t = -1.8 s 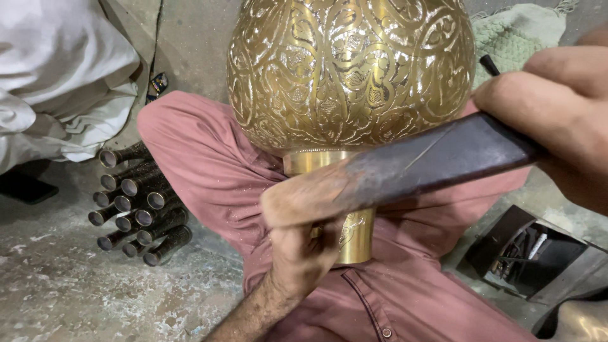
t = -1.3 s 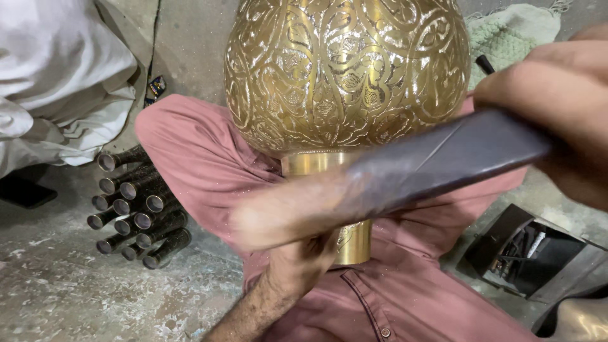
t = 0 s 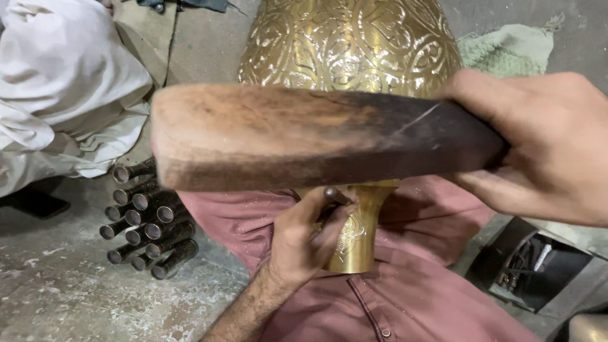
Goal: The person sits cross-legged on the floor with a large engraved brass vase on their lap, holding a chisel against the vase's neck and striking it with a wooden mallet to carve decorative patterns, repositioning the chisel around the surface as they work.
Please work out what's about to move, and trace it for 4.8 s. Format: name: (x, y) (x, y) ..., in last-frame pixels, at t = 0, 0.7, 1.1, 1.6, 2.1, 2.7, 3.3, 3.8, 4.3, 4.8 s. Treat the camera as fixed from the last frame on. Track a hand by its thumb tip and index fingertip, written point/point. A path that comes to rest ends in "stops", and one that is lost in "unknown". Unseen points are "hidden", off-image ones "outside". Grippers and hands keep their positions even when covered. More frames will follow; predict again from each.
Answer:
wooden mallet stick: (328, 136) (363, 171) (378, 160) (583, 109) (464, 168) (540, 157) (488, 167) (497, 185) (546, 161) (496, 181)
dark steel chisel: (336, 197) hidden hidden (315, 183) (364, 192) (393, 198) (392, 199) (389, 201) (395, 198) (390, 201)
left hand: (347, 213)/(339, 199) (342, 212)/(342, 187) (350, 208)/(347, 193) (330, 202)/(322, 174) (357, 219)/(364, 185) (369, 221)/(386, 191) stops
right hand: (459, 166)/(436, 113) (456, 170)/(435, 120) (468, 159)/(453, 113) (490, 174)/(505, 146) (459, 207)/(463, 170) (495, 193)/(501, 161) (507, 196)/(510, 164) (515, 206)/(515, 174) (534, 211)/(520, 174) (530, 203)/(517, 167)

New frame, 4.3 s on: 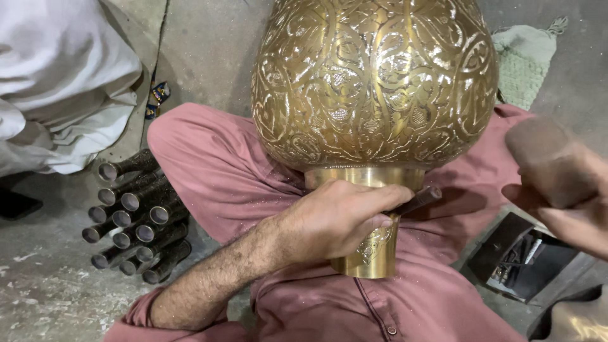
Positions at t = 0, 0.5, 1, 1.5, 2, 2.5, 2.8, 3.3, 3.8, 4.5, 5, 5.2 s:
wooden mallet stick: (549, 161) (501, 180) (562, 154) (558, 151) (497, 180) (576, 163) (495, 180) (577, 173) (477, 175) (498, 185) (532, 186) (511, 183)
right hand: (536, 210)/(523, 173) (534, 203)/(523, 167) (507, 201)/(507, 171) (506, 191)/(511, 169) (509, 195)/(514, 175) (516, 188)/(517, 174) (516, 193)/(517, 170) (515, 192)/(521, 171) (510, 207)/(506, 170) (503, 202)/(514, 185) (508, 195)/(508, 174) (513, 201)/(513, 174)

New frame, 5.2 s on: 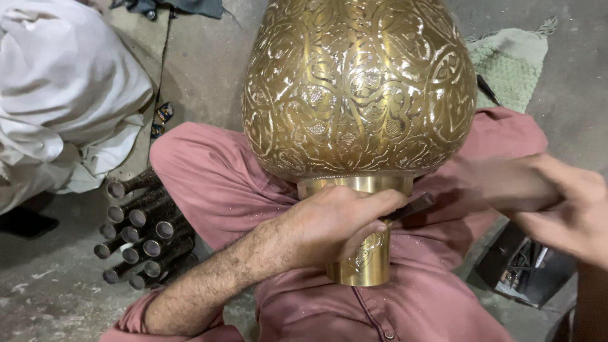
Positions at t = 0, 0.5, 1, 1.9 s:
wooden mallet stick: (508, 185) (559, 171) (523, 194) (544, 179)
left hand: (383, 229)/(394, 209) (380, 230)/(397, 207) (379, 230)/(396, 208) (385, 228)/(405, 202)

